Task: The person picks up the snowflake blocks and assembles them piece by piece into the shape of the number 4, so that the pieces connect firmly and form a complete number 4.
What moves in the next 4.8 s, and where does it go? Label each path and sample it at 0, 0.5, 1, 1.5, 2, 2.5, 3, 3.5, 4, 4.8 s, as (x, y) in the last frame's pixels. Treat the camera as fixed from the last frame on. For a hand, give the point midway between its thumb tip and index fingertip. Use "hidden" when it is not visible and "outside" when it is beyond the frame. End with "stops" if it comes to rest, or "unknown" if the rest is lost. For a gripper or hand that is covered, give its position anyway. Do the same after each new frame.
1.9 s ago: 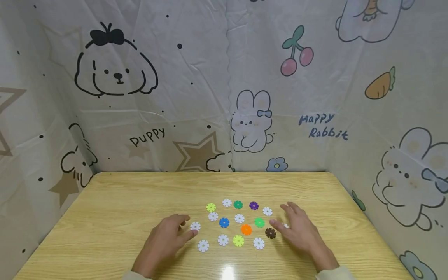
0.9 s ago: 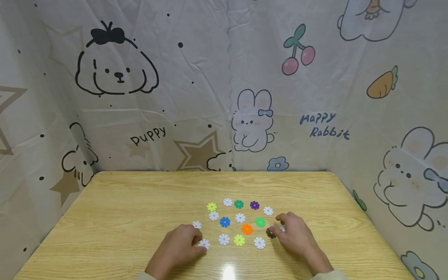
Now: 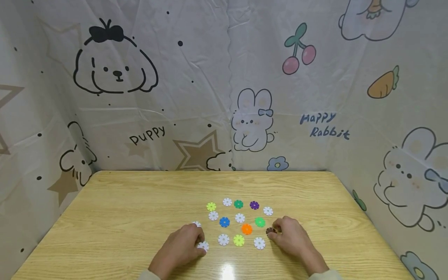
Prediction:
white snowflake block: (203, 246) (204, 246) (203, 247) (202, 246) (203, 239) (206, 236) (212, 236) (218, 236) (223, 237) (224, 237)
brown snowflake block: (270, 231) (270, 231) (270, 232) (270, 232) (271, 234) (268, 231) (257, 230) (244, 232) (234, 236) (232, 237)
left hand: (205, 244) (205, 244) (206, 246) (204, 246) (207, 239) (209, 235) (215, 235) (222, 235) stops
right hand: (269, 229) (269, 229) (269, 231) (269, 231) (271, 235) (265, 230) (254, 228) (243, 230) (233, 234) (231, 236)

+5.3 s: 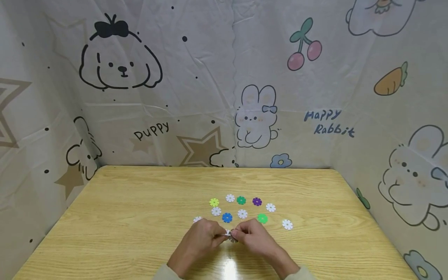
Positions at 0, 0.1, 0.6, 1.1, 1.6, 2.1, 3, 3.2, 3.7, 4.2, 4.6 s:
white snowflake block: (228, 234) (228, 234) (227, 234) (221, 234) (219, 235) (216, 234) (211, 235) (211, 235) (210, 235) stops
brown snowflake block: (233, 236) (233, 236) (231, 235) (228, 236) (227, 236) (223, 235) (219, 235) (219, 235) (217, 235) stops
left hand: (227, 234) (227, 235) (226, 233) (224, 233) (230, 236) (225, 236) (221, 235) (220, 235) (219, 235) stops
right hand: (232, 235) (232, 235) (231, 233) (230, 233) (228, 236) (232, 230) (250, 231) (255, 232) (258, 236) stops

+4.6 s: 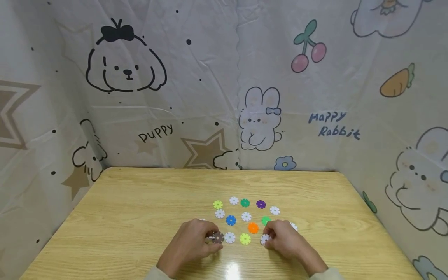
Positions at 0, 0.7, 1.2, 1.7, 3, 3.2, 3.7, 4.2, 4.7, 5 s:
white snowflake block: (211, 238) (217, 239) (221, 239) (222, 239) (219, 240) (219, 238) hidden hidden hidden hidden
brown snowflake block: (218, 237) (224, 238) (228, 238) (229, 239) (226, 241) (226, 239) (223, 239) (213, 236) stops
white snowflake block: (265, 240) (256, 237) (245, 235) (240, 236) (234, 238) (234, 237) (230, 238) (221, 235) stops
left hand: (220, 238) (227, 239) (230, 239) (231, 240) (229, 243) (228, 240) (231, 240) (223, 236) (219, 237) (217, 236)
right hand: (263, 239) (254, 234) (243, 235) (238, 236) (232, 239) (231, 238) (230, 238) (244, 231) stops

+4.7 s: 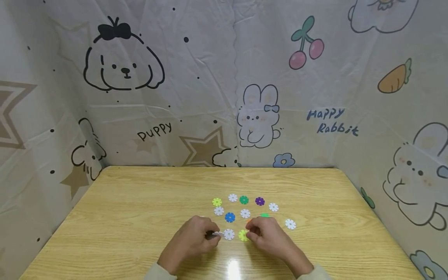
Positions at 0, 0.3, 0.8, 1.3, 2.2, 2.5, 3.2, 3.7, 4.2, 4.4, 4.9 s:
yellow-green snowflake block: (243, 235) (243, 235) (243, 233) (244, 235) (244, 234) (240, 234) (234, 234) stops
right hand: (245, 230) (245, 230) (242, 233) (244, 235) (247, 234) (240, 234) (235, 234) stops

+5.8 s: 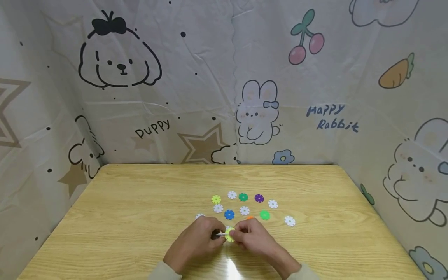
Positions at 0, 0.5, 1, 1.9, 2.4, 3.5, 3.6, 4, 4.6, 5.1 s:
brown snowflake block: (214, 234) (212, 236) (206, 235) (199, 235) (196, 235) (197, 234) (197, 234) (199, 233) stops
white snowflake block: (221, 234) (218, 236) (214, 235) (206, 235) (203, 235) (204, 233) stops
yellow-green snowflake block: (230, 235) (226, 235) (223, 234) (216, 235) (213, 235) (214, 233) stops
left hand: (223, 234) (226, 236) (216, 236) (208, 235) (205, 235) (207, 234) stops
right hand: (233, 235) (229, 234) (229, 230) (228, 227) (226, 231) (229, 228) (228, 228) (228, 228) (226, 229) (225, 229)

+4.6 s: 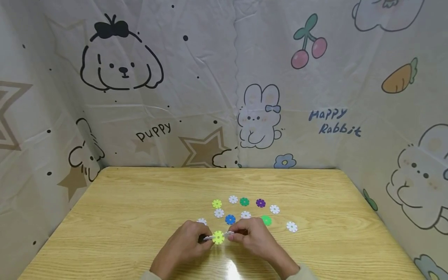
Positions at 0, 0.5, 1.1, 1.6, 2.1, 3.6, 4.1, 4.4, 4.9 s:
yellow-green snowflake block: (218, 237) (218, 238) (220, 237) (217, 238) (216, 240) (210, 237) stops
white snowflake block: (228, 233) (228, 235) (229, 234) (226, 235) (225, 238) (219, 235) stops
left hand: (211, 238) (211, 239) (213, 239) (221, 240) (222, 240) (216, 238) stops
right hand: (227, 234) (226, 235) (227, 234) (225, 235) (225, 237) (274, 222) (284, 221) (287, 223) (289, 223)

